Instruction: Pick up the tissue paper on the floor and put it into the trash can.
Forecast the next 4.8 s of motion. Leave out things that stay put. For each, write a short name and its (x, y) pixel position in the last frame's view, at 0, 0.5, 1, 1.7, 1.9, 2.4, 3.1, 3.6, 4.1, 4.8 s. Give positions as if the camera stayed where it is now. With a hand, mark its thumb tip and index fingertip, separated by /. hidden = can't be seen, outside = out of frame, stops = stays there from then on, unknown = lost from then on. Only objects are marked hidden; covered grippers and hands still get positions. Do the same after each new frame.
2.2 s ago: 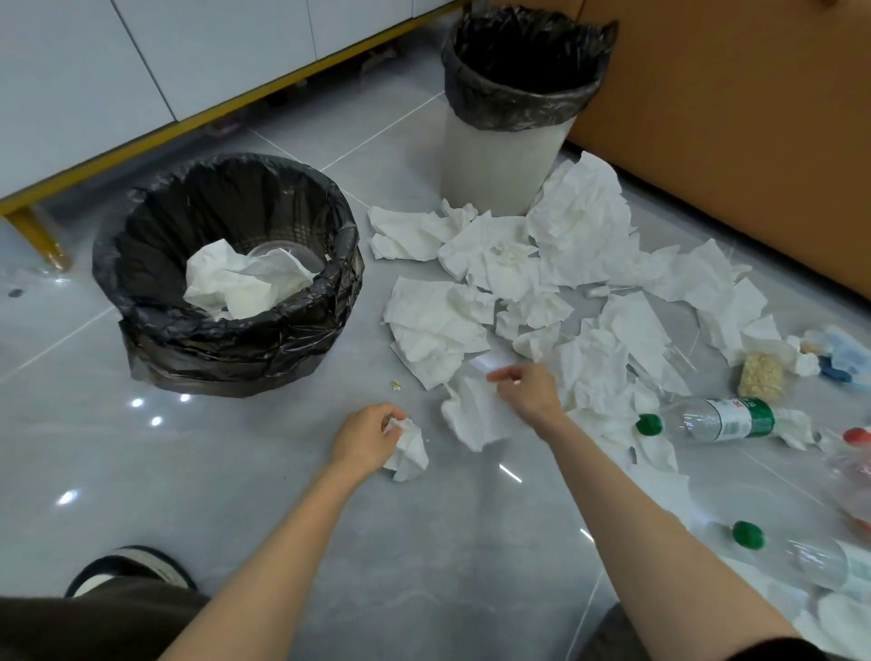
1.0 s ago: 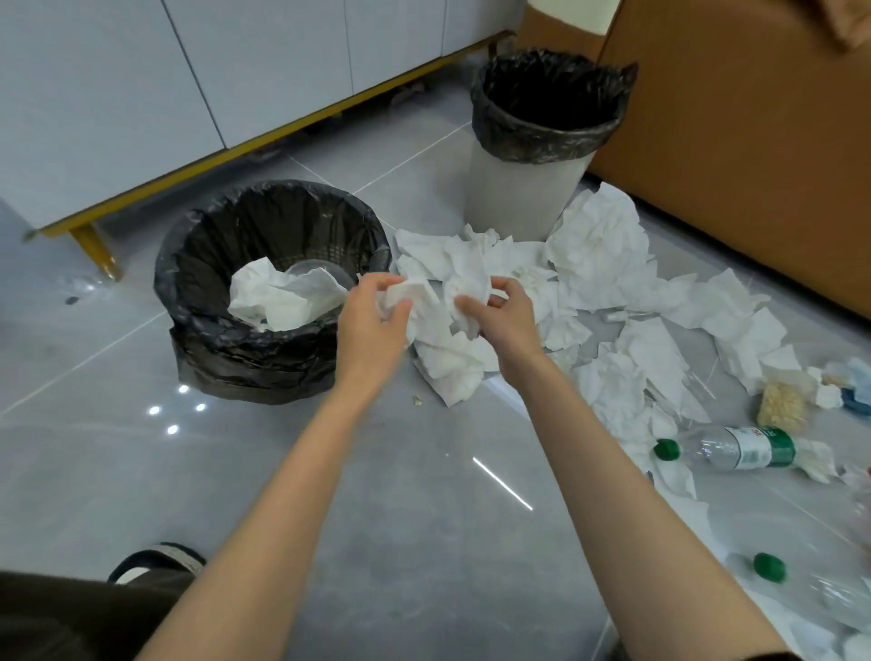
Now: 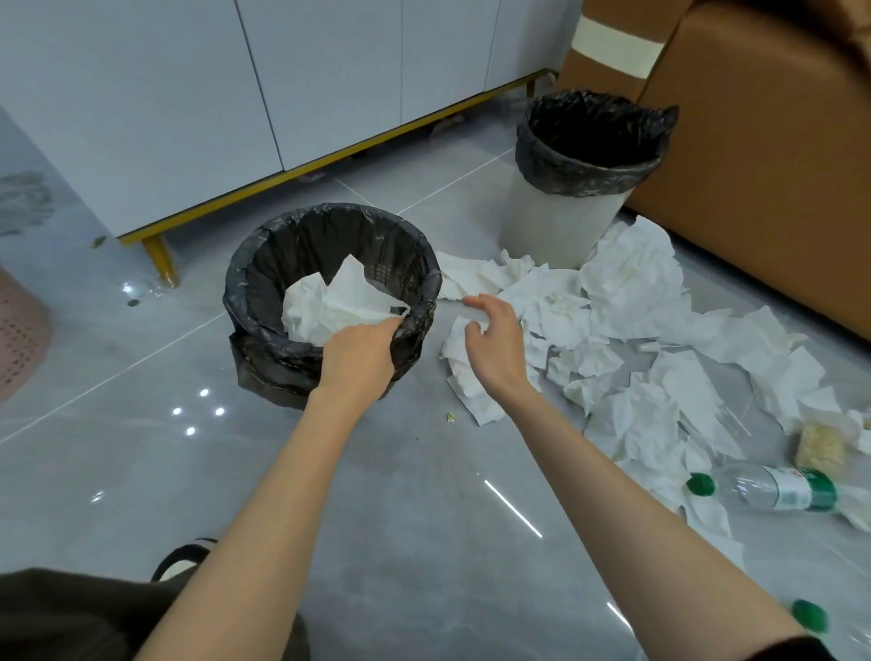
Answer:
flat white tissue: (717, 538) (717, 538) (717, 538) (605, 513) (573, 492) (536, 511) (511, 487) (474, 507) (470, 493) (398, 285)
white tissue sheet: hidden hidden hidden hidden (630, 462) (630, 462) (608, 444) (534, 502) (521, 522) (462, 289)
left hand: (379, 337)/(395, 310) (487, 372)/(503, 325) (559, 493)/(563, 463) (570, 531)/(580, 477) (578, 532)/(573, 463) (530, 491)/(551, 477) (500, 470)/(524, 453) (460, 497)/(482, 482) (478, 481)/(477, 472) (381, 295)/(385, 261)
right hand: (478, 326)/(465, 299) (558, 390)/(549, 364) (656, 535)/(646, 515) (639, 538)/(627, 527) (608, 507)/(607, 494) (604, 505)/(598, 490) (608, 479)/(608, 462) (565, 529)/(569, 511) (550, 546)/(544, 524) (465, 318)/(473, 322)

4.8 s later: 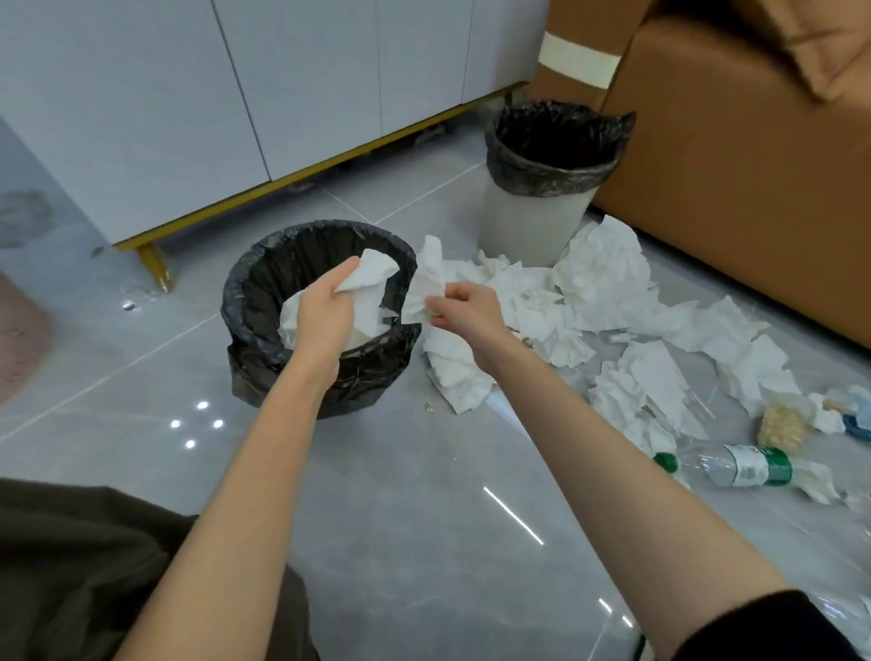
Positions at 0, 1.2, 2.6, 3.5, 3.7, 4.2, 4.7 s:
white tissue sheet: (426, 279) (366, 292) (366, 292) (366, 292) hidden hidden hidden
small white tissue piece: (558, 384) (558, 384) (454, 402) (459, 334) (413, 289) hidden hidden
crumpled white tissue: (554, 351) (554, 351) (554, 351) (505, 327) (451, 259) (365, 277) hidden
left hand: (350, 284)/(353, 254) (472, 392)/(485, 372) (447, 398)/(452, 385) (460, 330)/(469, 315) (414, 279)/(422, 264) (344, 290)/(329, 250) (378, 301)/(371, 293)
right hand: (428, 305)/(434, 307) (557, 430)/(553, 414) (464, 409)/(479, 395) (529, 311)/(515, 299) (466, 260)/(455, 246) (415, 279)/(396, 262) (475, 336)/(461, 317)

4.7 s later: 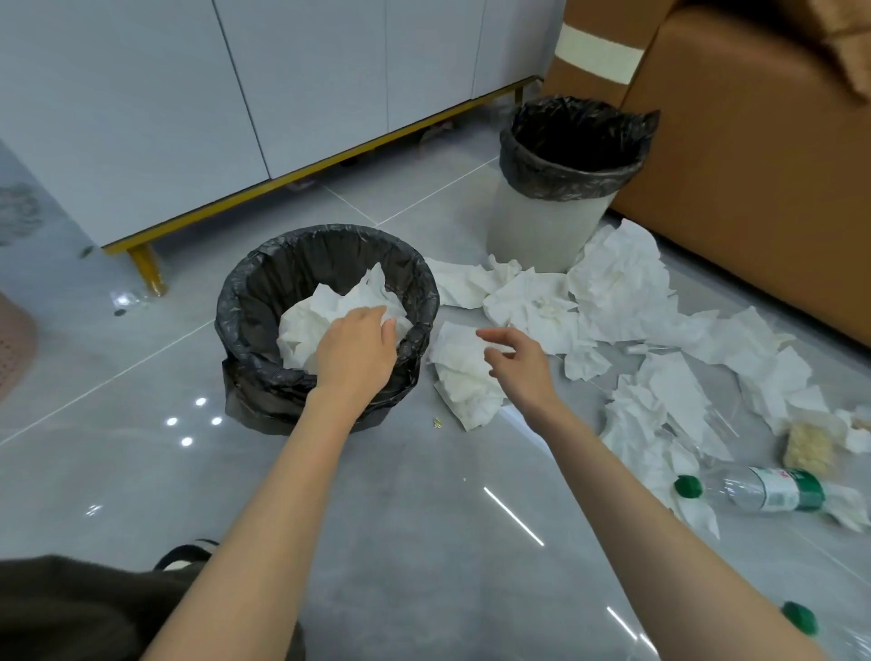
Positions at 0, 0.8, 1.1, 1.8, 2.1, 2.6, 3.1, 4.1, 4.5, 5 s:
folded white tissue: (463, 354) (463, 354) (463, 354) (504, 364) (510, 386) (461, 432) (417, 448) (353, 305) (306, 321) (306, 321)
flat white tissue: hidden hidden hidden hidden (471, 402) (471, 402) (452, 398) (391, 263) (371, 308) (371, 308)
left hand: (388, 316)/(380, 306) (445, 422)/(446, 404) (451, 419)/(451, 396) (497, 395)/(493, 328) (519, 376)/(526, 361) (459, 413)/(469, 420) (391, 455)/(405, 420) (323, 300)/(336, 268) (342, 316)/(326, 284) (460, 372)/(469, 351)
right hand: (492, 354)/(477, 333) (512, 420)/(501, 390) (504, 411)/(497, 384) (530, 365)/(529, 367) (545, 352)/(542, 352) (496, 437)/(484, 436) (465, 432)/(452, 417) (439, 269)/(422, 250) (426, 304)/(405, 287) (508, 424)/(493, 412)

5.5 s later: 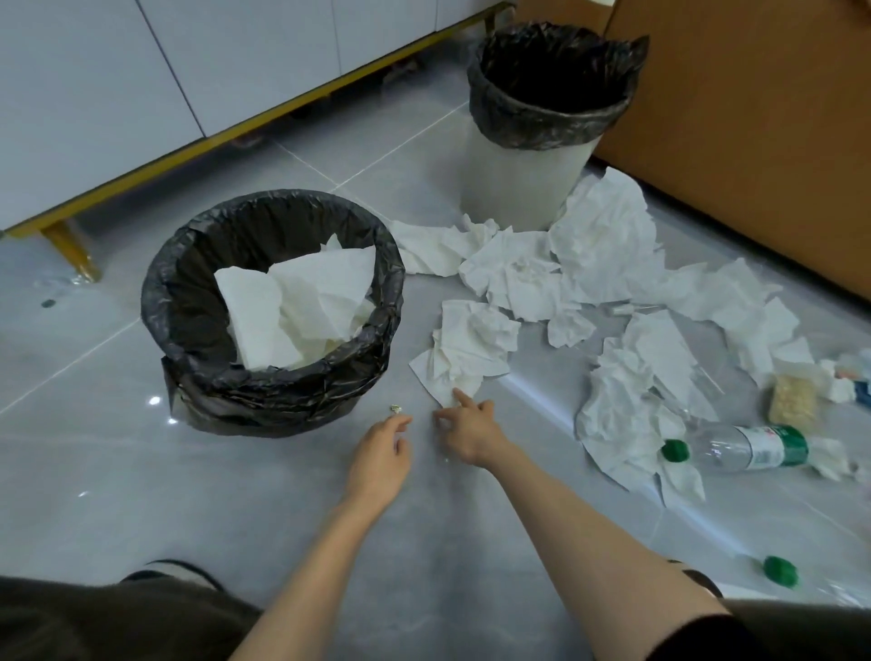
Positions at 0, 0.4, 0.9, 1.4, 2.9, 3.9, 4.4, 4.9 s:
thin white tissue: (438, 379) (446, 387) (459, 407) (408, 425) (286, 330) hidden hidden hidden
white tissue sheet: (468, 335) (468, 335) (468, 335) (460, 336) (266, 255) (319, 305) (319, 305) hidden
left hand: (396, 443)/(407, 420) (405, 413)/(410, 386) (441, 400)/(434, 398) (382, 418)/(396, 413) (250, 291)/(267, 268) (328, 342)/(339, 322) (342, 309)/(347, 287) (467, 252)/(482, 222)
right hand: (453, 430)/(435, 408) (472, 386)/(462, 387) (479, 386)/(486, 375) (464, 378)/(459, 351) (311, 268)/(299, 251) (377, 277)/(403, 240) (396, 274)/(405, 258) (521, 349)/(518, 335)

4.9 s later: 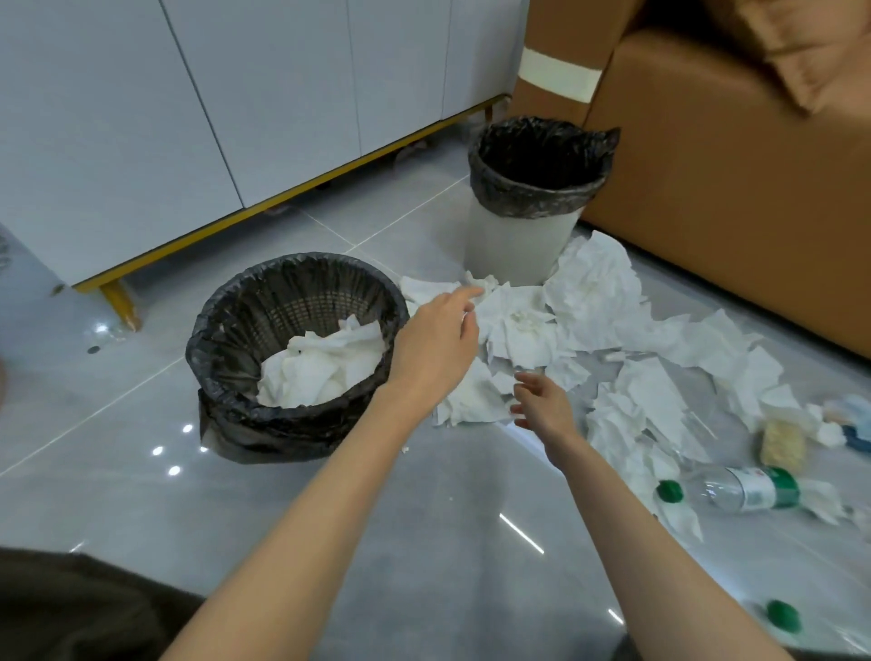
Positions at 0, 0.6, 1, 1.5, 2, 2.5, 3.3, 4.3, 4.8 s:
small crumpled white tissue: (506, 379) (506, 379) (499, 394) (449, 421) (425, 447) (421, 462) (389, 329) hidden hidden
creased white tissue: (472, 395) (472, 395) (472, 395) (472, 395) (468, 389) (480, 442) (443, 287) (333, 342) (333, 342)
left hand: (467, 306)/(480, 281) (436, 428)/(441, 412) (441, 422)/(438, 394) (446, 421)/(447, 408) (424, 448)/(422, 438) (419, 455)/(419, 447) (392, 314)/(393, 299) (434, 339)/(444, 312) (433, 451)/(434, 429)
right hand: (518, 391)/(516, 379) (516, 421)/(508, 402) (516, 394)/(507, 388) (468, 414)/(466, 406) (487, 439)/(481, 412) (488, 460)/(495, 467) (449, 289)/(460, 289) (488, 411)/(481, 402) (461, 492)/(460, 471)

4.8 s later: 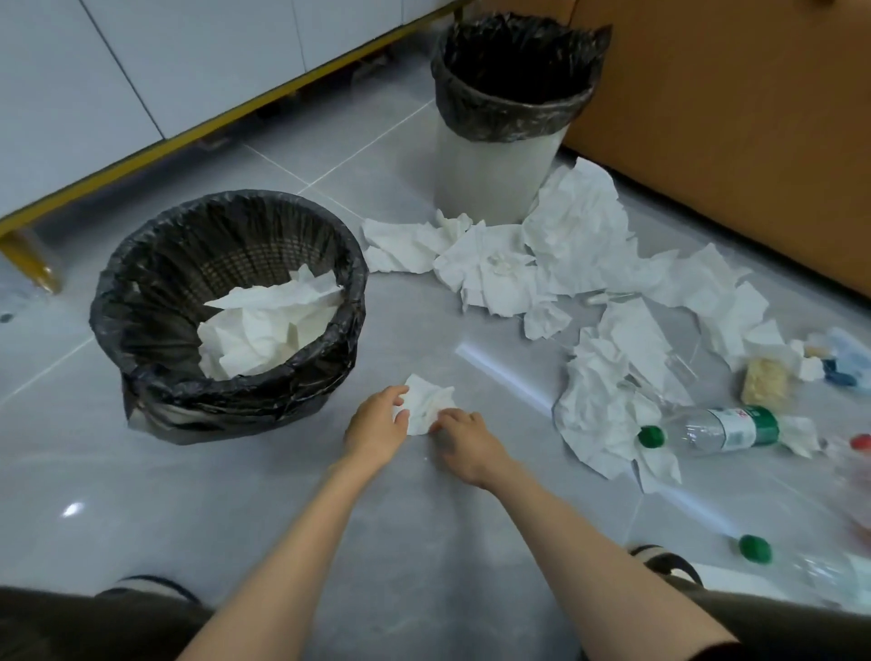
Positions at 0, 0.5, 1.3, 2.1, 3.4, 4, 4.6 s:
small folded white tissue: (425, 403) (431, 432) (478, 394) (334, 248) hidden hidden hidden
large crumpled white tissue: (596, 395) (596, 395) (595, 421) (428, 278) (263, 314) stops
wide wrinkled white tissue: hidden hidden (659, 455) (659, 455) (659, 455) (630, 447) (550, 433)
left hand: (404, 411)/(405, 388) (420, 456)/(432, 419) (461, 390)/(469, 379) (318, 246)/(335, 219) (477, 340)/(485, 318) (552, 412)/(560, 397) (528, 483)/(513, 435)
right hand: (436, 452)/(435, 429) (535, 432)/(520, 414) (593, 455)/(589, 454) (463, 264)/(471, 271) (583, 409)/(574, 391) (603, 498)/(609, 466) (581, 464)/(572, 449)

